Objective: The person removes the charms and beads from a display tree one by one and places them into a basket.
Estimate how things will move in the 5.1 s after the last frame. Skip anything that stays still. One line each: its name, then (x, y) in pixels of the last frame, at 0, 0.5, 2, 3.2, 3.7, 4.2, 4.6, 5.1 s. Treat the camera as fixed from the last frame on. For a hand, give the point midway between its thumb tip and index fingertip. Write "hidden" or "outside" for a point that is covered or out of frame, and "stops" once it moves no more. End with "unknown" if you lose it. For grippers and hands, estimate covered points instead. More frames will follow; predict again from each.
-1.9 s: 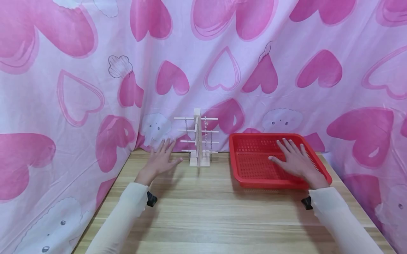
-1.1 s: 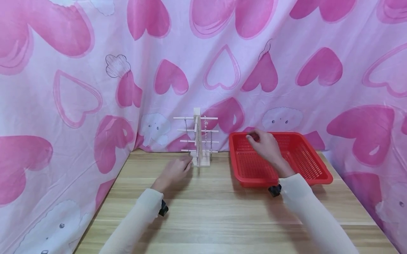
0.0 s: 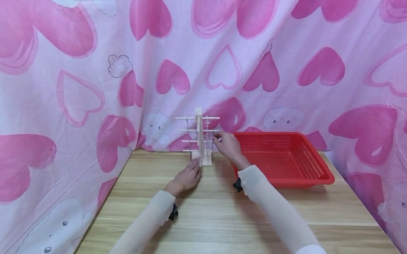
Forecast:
thin silver chain with charm: (212, 143) (212, 143) (217, 143) (227, 137) (230, 135) (235, 130) (241, 129) (249, 127)
right hand: (213, 137) (212, 136) (218, 133) (230, 123) (233, 119) (238, 115) (244, 112) (255, 111)

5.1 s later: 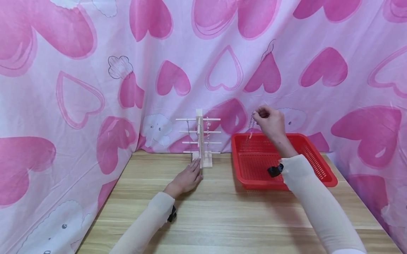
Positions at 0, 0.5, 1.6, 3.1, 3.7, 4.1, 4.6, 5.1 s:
thin silver chain with charm: (251, 128) (261, 128) (279, 130) (296, 136) (295, 138) (296, 140) (297, 141) (294, 144)
right hand: (256, 112) (269, 111) (290, 111) (306, 117) (305, 122) (306, 124) (307, 127) (304, 131)

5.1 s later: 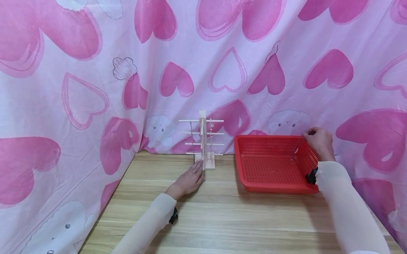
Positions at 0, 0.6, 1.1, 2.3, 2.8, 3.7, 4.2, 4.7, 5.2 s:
thin silver chain with charm: (298, 146) (294, 151) (292, 157) (291, 161) stops
right hand: (308, 134) (303, 141) (302, 145) (300, 145) (285, 140) (247, 131) (229, 129) (217, 127) (211, 126)

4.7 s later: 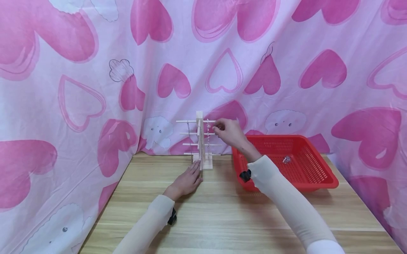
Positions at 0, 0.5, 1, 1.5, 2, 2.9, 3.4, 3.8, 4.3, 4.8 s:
pearl bead bracelet: (209, 133) (209, 133) (208, 133) (209, 133) (210, 133) (213, 133) (217, 133) (224, 133) (228, 133) (230, 133)
right hand: (214, 127) (208, 127) (206, 126) (208, 126) (212, 125) (217, 124) (223, 125) (228, 124) (232, 124) (235, 124)

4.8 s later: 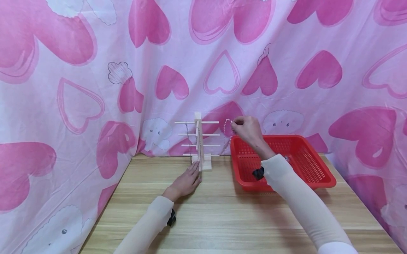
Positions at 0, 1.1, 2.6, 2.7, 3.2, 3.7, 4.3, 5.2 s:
pearl bead bracelet: (228, 133) (235, 128) (253, 127) (254, 128) (258, 136) (258, 144) (261, 148) (272, 155)
right hand: (233, 124) (243, 117) (263, 114) (264, 115) (266, 123) (263, 132) (266, 136) (284, 145)

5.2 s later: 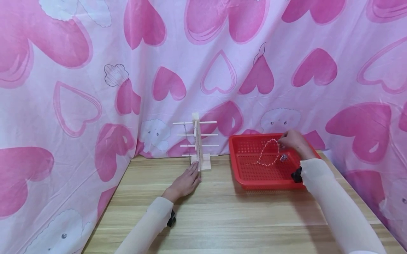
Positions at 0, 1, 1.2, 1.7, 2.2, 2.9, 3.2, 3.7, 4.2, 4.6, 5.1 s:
right hand: (282, 143) (285, 144) (281, 143) (268, 139) (261, 137) (248, 135) (241, 135) (226, 134) (207, 130) (197, 129) (196, 130)

